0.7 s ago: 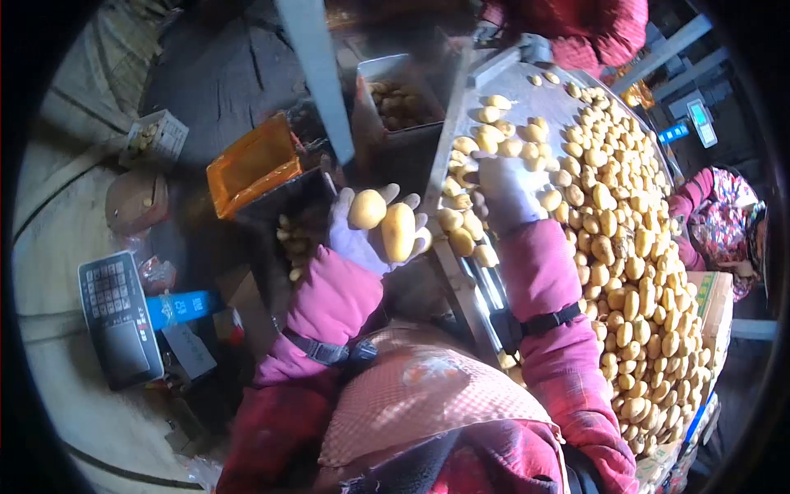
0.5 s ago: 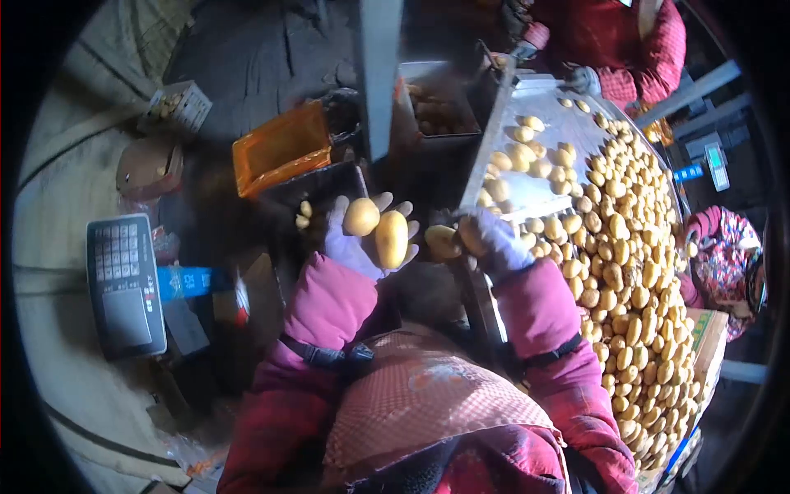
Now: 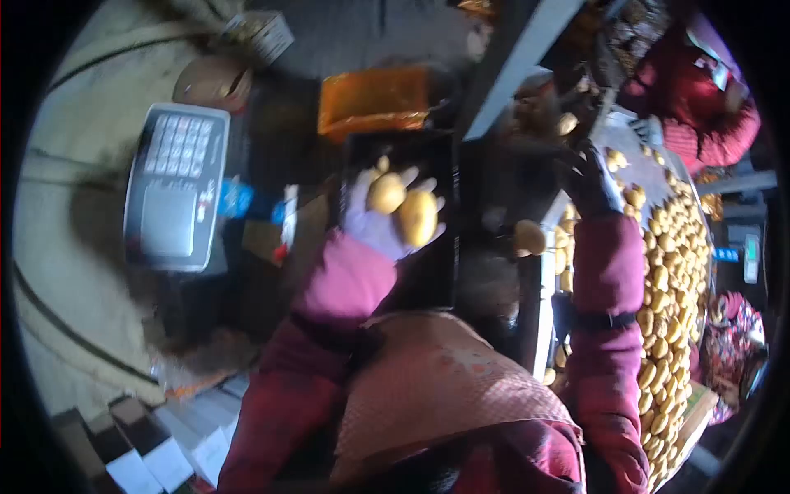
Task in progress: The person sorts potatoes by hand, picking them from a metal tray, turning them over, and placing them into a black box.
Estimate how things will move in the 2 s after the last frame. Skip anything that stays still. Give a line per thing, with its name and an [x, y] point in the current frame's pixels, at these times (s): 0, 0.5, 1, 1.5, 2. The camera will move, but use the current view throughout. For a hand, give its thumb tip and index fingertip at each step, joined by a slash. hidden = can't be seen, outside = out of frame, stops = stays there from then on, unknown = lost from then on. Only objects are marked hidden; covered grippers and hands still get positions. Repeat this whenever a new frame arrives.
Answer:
long oval yellow potato: [418, 217] [447, 214] [424, 205] [382, 211] [401, 140]
round yellow potato: [386, 193] [476, 220] [453, 228] hidden hidden
left hand: [362, 175]/[412, 170] [398, 181]/[421, 177] [425, 225]/[414, 182] [386, 217]/[377, 202] [398, 135]/[399, 127]
right hand: [569, 151]/[554, 148] [498, 193]/[451, 184] [480, 202]/[441, 189] [470, 260]/[453, 255] [587, 395]/[589, 381]

